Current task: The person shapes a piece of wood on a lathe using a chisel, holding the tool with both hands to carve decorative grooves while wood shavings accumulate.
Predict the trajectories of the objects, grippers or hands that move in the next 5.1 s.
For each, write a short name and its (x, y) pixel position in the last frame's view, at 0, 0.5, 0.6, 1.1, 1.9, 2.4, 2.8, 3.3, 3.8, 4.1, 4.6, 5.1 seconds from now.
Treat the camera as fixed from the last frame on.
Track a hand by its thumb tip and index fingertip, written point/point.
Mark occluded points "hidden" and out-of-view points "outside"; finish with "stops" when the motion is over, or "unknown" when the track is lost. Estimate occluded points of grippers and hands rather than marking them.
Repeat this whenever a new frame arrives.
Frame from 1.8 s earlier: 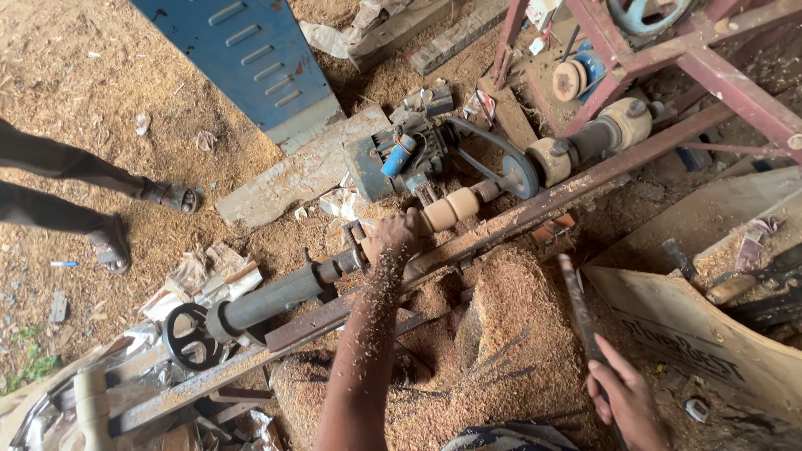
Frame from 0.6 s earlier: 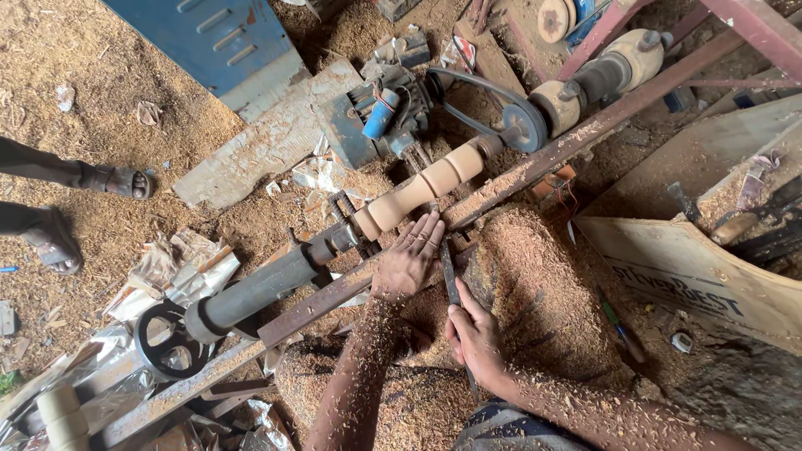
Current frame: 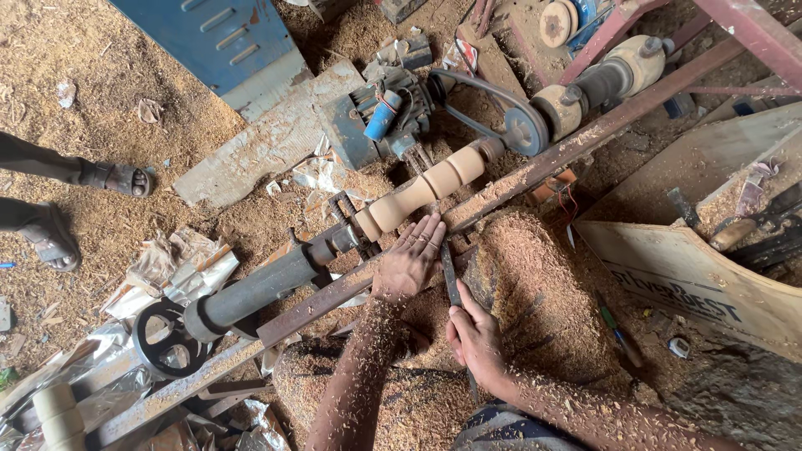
long flat metal chisel: (454, 298) (455, 297) (455, 296) (458, 294) (464, 291) (471, 290) (475, 286) (483, 285) (490, 281) stops
left hand: (444, 266)/(440, 221) (443, 265)/(440, 221) (443, 263)/(440, 220) (445, 264)/(440, 219) (448, 263)/(442, 219) (453, 261)/(445, 217) (456, 258)/(446, 217) (457, 255)/(447, 217) (458, 254)/(447, 218) (456, 255)/(447, 219) (450, 259)/(446, 222) (438, 263)/(440, 223)
right hand: (453, 313)/(460, 280) (456, 312)/(461, 278) (456, 312)/(462, 278) (459, 311)/(464, 278) (465, 308)/(468, 275) (474, 304)/(473, 271) (480, 301)/(477, 270) (489, 299)/(483, 266) (497, 296)/(489, 263) (501, 294)/(491, 262) stops

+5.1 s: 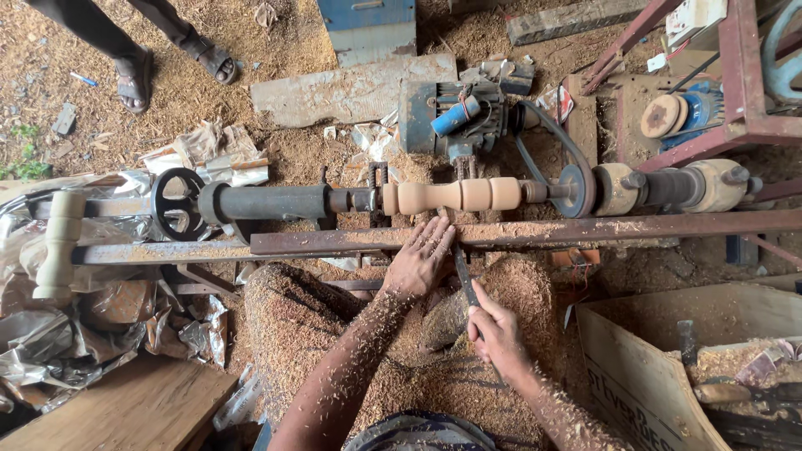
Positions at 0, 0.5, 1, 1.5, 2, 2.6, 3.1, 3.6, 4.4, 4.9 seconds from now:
left hand: (430, 261)/(450, 226) (443, 273)/(453, 229) (432, 264)/(450, 226) (433, 264)/(446, 226) (429, 263)/(442, 226) (431, 261)/(441, 226) (429, 264)/(438, 227) (424, 261)/(435, 226) stops
right hand: (473, 314)/(475, 282) (456, 319)/(465, 288) (461, 318)/(467, 286) stops

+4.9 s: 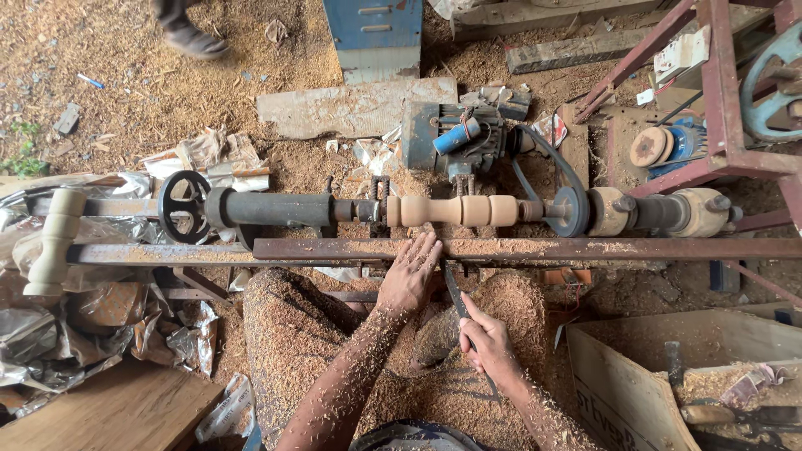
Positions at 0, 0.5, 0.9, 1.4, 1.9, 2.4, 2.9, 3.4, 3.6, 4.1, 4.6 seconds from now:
long flat metal chisel: (461, 311) (461, 306) (456, 309) (455, 312) (458, 314) (457, 312) (447, 313) (438, 309) (435, 311) (438, 310) (446, 313)
left hand: (424, 273)/(437, 239) (427, 267)/(438, 237) (429, 267)/(439, 236) (428, 268)/(442, 237) (440, 275)/(439, 239) (438, 275)/(438, 238) (422, 269)/(438, 234) (417, 265)/(438, 231) (414, 267)/(439, 232) (416, 267)/(438, 232) (424, 277)/(437, 236)
right hand: (465, 325)/(466, 295) (464, 322)/(464, 292) (457, 324)/(461, 295) (453, 326)/(460, 297) (458, 328)/(463, 297) (455, 328)/(460, 297) (445, 327)/(454, 297) (434, 322)/(446, 295) (431, 320)/(445, 293) (435, 321)/(449, 293) (444, 326)/(455, 296)

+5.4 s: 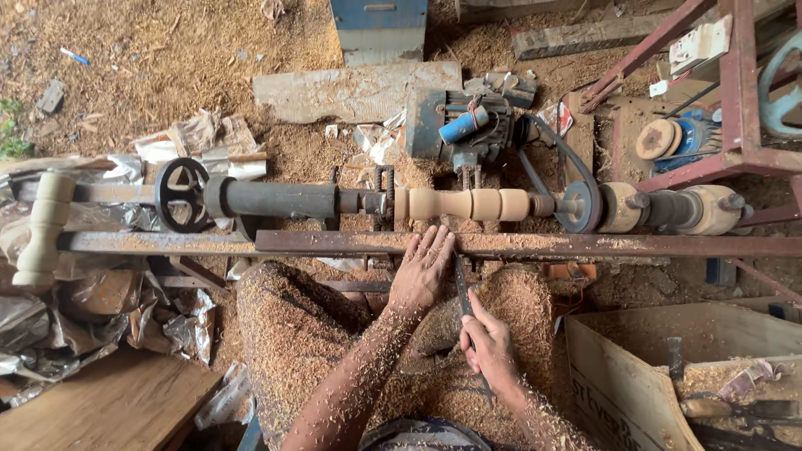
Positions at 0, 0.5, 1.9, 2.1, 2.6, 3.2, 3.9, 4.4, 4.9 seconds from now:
long flat metal chisel: (466, 307) (470, 309) (495, 308) (506, 332) (485, 316) (577, 363) (538, 358) (439, 308) (425, 302)
left hand: (430, 273)/(448, 232) (430, 275)/(444, 233) (440, 286)/(438, 261) (424, 298)/(414, 305) (452, 274)/(472, 244) (481, 262)/(475, 255) (459, 203)/(456, 168) (436, 264)/(460, 231) (432, 267)/(453, 230)
right hand: (468, 322)/(473, 291) (473, 321)/(475, 290) (502, 329)/(501, 298) (505, 348)/(510, 312) (484, 329)/(495, 299) (563, 377)/(585, 356) (534, 378)/(547, 351) (434, 319)/(453, 291) (418, 312)/(441, 288)

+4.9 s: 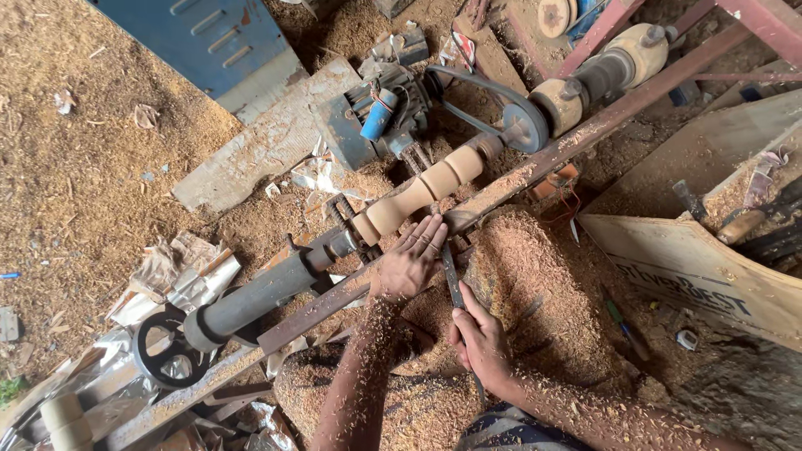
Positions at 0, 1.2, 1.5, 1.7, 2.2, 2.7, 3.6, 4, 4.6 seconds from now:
long flat metal chisel: (457, 302) (456, 301) (456, 301) (456, 300) (457, 300) (457, 299) (462, 294) (465, 292) (471, 292)
right hand: (457, 316)/(463, 281) (456, 317)/(462, 283) (457, 317)/(462, 283) (457, 317)/(462, 283) (458, 316)/(463, 281) (458, 314)/(463, 281) (463, 311)/(465, 278) (466, 309)/(466, 275) (473, 306)/(471, 272)

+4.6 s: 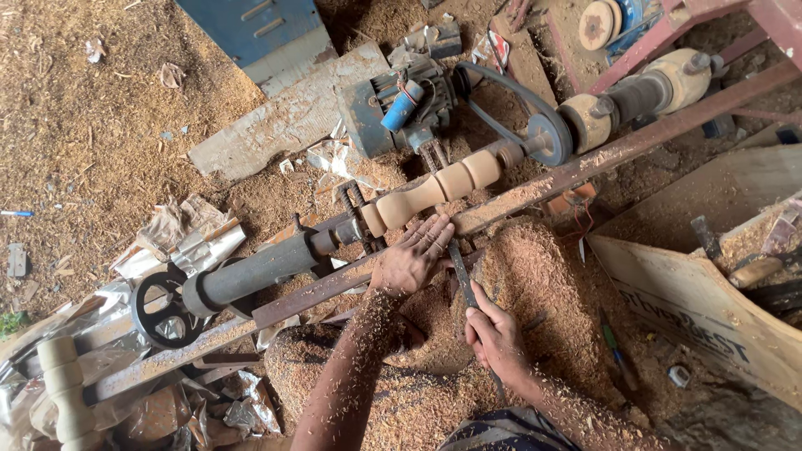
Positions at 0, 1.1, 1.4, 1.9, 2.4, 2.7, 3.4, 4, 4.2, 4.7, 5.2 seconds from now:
long flat metal chisel: (471, 301) (486, 297) (488, 296) (495, 295) (500, 288) (506, 284) (633, 302) (712, 249) outside outside hidden
purplish piece of sandpaper: (783, 228) (783, 228) (783, 228) (783, 228) (783, 228) (783, 228) (783, 228) (783, 228) (783, 228) outside outside
left hand: (450, 264)/(449, 222) (461, 264)/(452, 221) (462, 264)/(453, 222) (459, 261)/(453, 223) (445, 261)/(451, 221) (439, 268)/(449, 221) (439, 192)/(413, 160) (455, 198)/(438, 163) (465, 193)/(450, 158) (465, 185)/(450, 151) (486, 196)/(481, 154)
right hand: (471, 315)/(474, 280) (489, 308)/(487, 272) (492, 308)/(487, 273) (498, 305)/(491, 270) (504, 299)/(494, 264) (511, 293)/(497, 261) (628, 307)/(624, 295) (707, 246)/(710, 233) outside outside outside

